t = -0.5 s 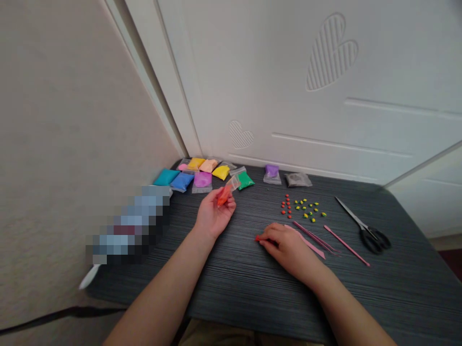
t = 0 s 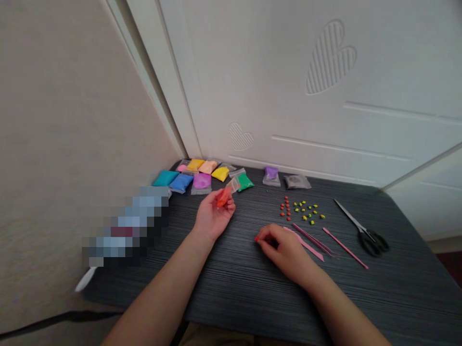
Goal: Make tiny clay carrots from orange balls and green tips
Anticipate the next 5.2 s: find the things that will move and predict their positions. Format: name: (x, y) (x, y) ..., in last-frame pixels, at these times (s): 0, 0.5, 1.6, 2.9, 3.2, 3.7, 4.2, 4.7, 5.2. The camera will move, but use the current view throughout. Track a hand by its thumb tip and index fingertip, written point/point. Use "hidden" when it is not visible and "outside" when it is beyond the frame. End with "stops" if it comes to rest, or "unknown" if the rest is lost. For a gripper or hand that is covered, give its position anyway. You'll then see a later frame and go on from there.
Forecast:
clear bag of orange clay: (227, 194) (246, 197) (263, 223) (215, 192) (240, 202) (255, 216) (255, 216) (262, 228) (262, 228)
small piece of orange clay: (258, 238) (266, 241) (263, 242) (269, 233) (285, 226) (295, 227) stops
left hand: (223, 193)/(227, 192) (244, 204)/(242, 191) (265, 239)/(263, 213) (213, 185)/(221, 188) (241, 204)/(239, 192) (258, 219)/(258, 211) (258, 218)/(258, 211) (269, 234)/(271, 226) (269, 234)/(271, 227)
right hand: (262, 244)/(258, 243) (260, 246)/(265, 248) (276, 231)/(269, 220) (271, 236)/(269, 234) (287, 225)/(279, 223) (298, 211)/(289, 214) (294, 214)/(286, 206) (281, 223)/(276, 222) (281, 222)/(277, 225)

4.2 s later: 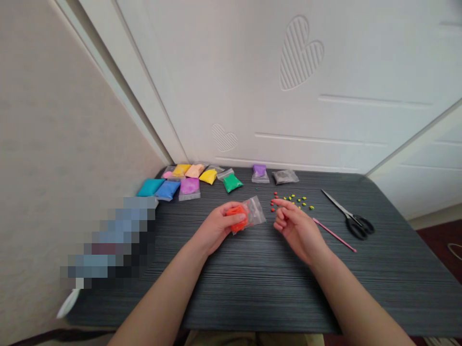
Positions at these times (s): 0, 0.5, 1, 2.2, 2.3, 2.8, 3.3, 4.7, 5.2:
clear bag of orange clay: (243, 215) (251, 227) (251, 227) (244, 242) (244, 241) (243, 234) (233, 214) (209, 188) (211, 189)
small piece of orange clay: (283, 221) (283, 221) (284, 221) hidden hidden hidden hidden (272, 219) (276, 207)
left hand: (246, 216)/(247, 209) (259, 231)/(261, 223) (259, 231)/(261, 224) (254, 227)/(253, 228) (254, 227)/(252, 228) (251, 221)/(250, 223) (232, 202)/(231, 201) (206, 193)/(189, 181) (213, 199)/(209, 185)
right hand: (281, 209)/(274, 201) (269, 219)/(266, 219) (270, 218)/(267, 222) (261, 234)/(262, 239) (262, 235)/(262, 239) (264, 237)/(266, 241) (262, 235)/(265, 242) (276, 220)/(269, 218) (284, 210)/(278, 207)

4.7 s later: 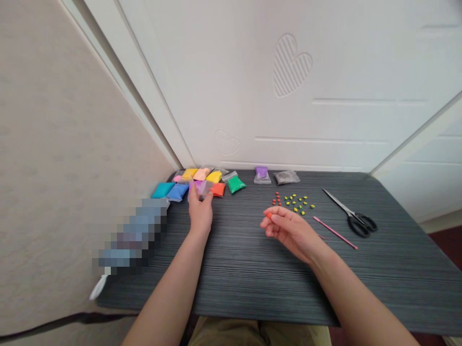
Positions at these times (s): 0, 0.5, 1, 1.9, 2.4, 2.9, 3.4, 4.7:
small piece of orange clay: (269, 215) (273, 205) hidden hidden hidden hidden (262, 243) (261, 238)
left hand: (211, 194)/(196, 183) (218, 199)/(213, 186) (218, 198)/(216, 188) (220, 224)/(218, 216) (235, 216)/(238, 211) (243, 206)/(247, 205) (244, 205)/(247, 204) (261, 242)/(264, 240)
right hand: (273, 216)/(267, 215) (282, 207)/(276, 205) (282, 220)/(283, 226) unknown

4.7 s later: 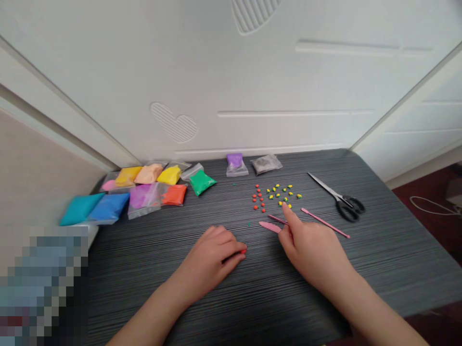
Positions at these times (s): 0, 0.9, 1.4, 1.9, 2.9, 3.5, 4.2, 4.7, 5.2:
small piece of orange clay: (243, 252) (239, 236) (233, 242) hidden hidden (237, 244) (239, 244) (238, 250) (237, 240)
left hand: (243, 258)/(248, 252) (237, 245)/(245, 237) (241, 250)/(239, 248) (237, 244)/(242, 238) (240, 248)/(236, 250) (238, 248)/(243, 244) (234, 251)/(242, 240) (207, 221)/(218, 219) (208, 221)/(219, 219)
right hand: (286, 227)/(283, 204) (275, 228)/(267, 212) (274, 227)/(266, 212) (258, 300)/(249, 294) (259, 281)/(247, 278) (264, 255)/(252, 251) (255, 262)/(240, 246) (252, 266)/(236, 249) (251, 263)/(237, 246)

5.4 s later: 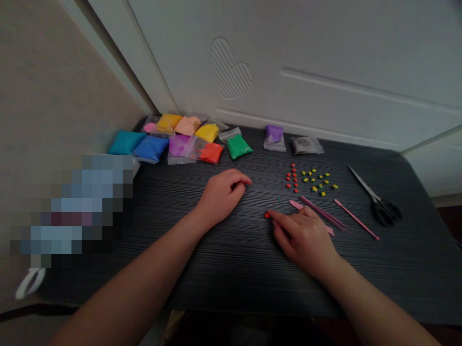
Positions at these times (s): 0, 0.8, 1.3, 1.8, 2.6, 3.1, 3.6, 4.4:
small piece of orange clay: (267, 215) (267, 215) (266, 220) (265, 226) (266, 228) (266, 222) stops
pink plastic clay knife: (307, 211) (307, 211) (307, 211) (307, 211) (307, 211) (307, 211) (307, 211) (309, 224)
right hand: (277, 227)/(268, 213) (272, 222)/(267, 214) (265, 242)/(264, 215) (264, 252)/(265, 220) (265, 254)/(265, 221) (266, 251)/(267, 219) (267, 248)/(269, 215) (310, 231)/(307, 227)

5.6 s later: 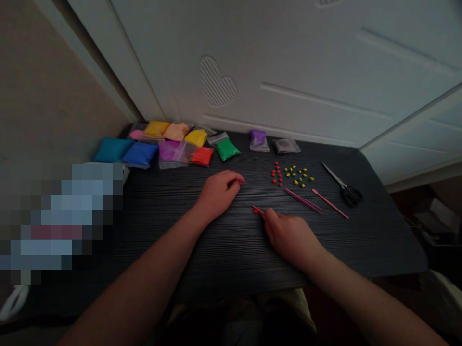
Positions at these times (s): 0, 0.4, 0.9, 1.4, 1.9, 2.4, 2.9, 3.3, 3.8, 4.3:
small piece of orange clay: (256, 211) (256, 211) (256, 211) (256, 211) (256, 211) (256, 211) (256, 211) (256, 211) (261, 200) (266, 203)
pink plastic clay knife: (261, 212) (261, 213) (259, 211) (258, 208) (260, 206) (278, 205) (296, 204) (309, 211) stops
tiny orange clay bit: hidden hidden hidden hidden (254, 201) (251, 192) hidden hidden hidden hidden
left hand: (238, 183)/(245, 183) (238, 182)/(244, 182) (238, 182)/(244, 182) (249, 192)/(254, 191) (253, 201)/(257, 201) (249, 194)/(254, 190) (251, 189)/(255, 188) (252, 188)/(248, 192) (247, 185)/(247, 180) (247, 184)/(243, 181)
right hand: (266, 220)/(268, 223) (266, 222)/(267, 224) (266, 221)/(269, 223) (265, 214)/(266, 216) (264, 210)/(266, 212) (282, 212)/(281, 208) (302, 214)/(299, 203) (266, 224)/(261, 212) (263, 204)/(257, 200) (268, 207)/(265, 206)

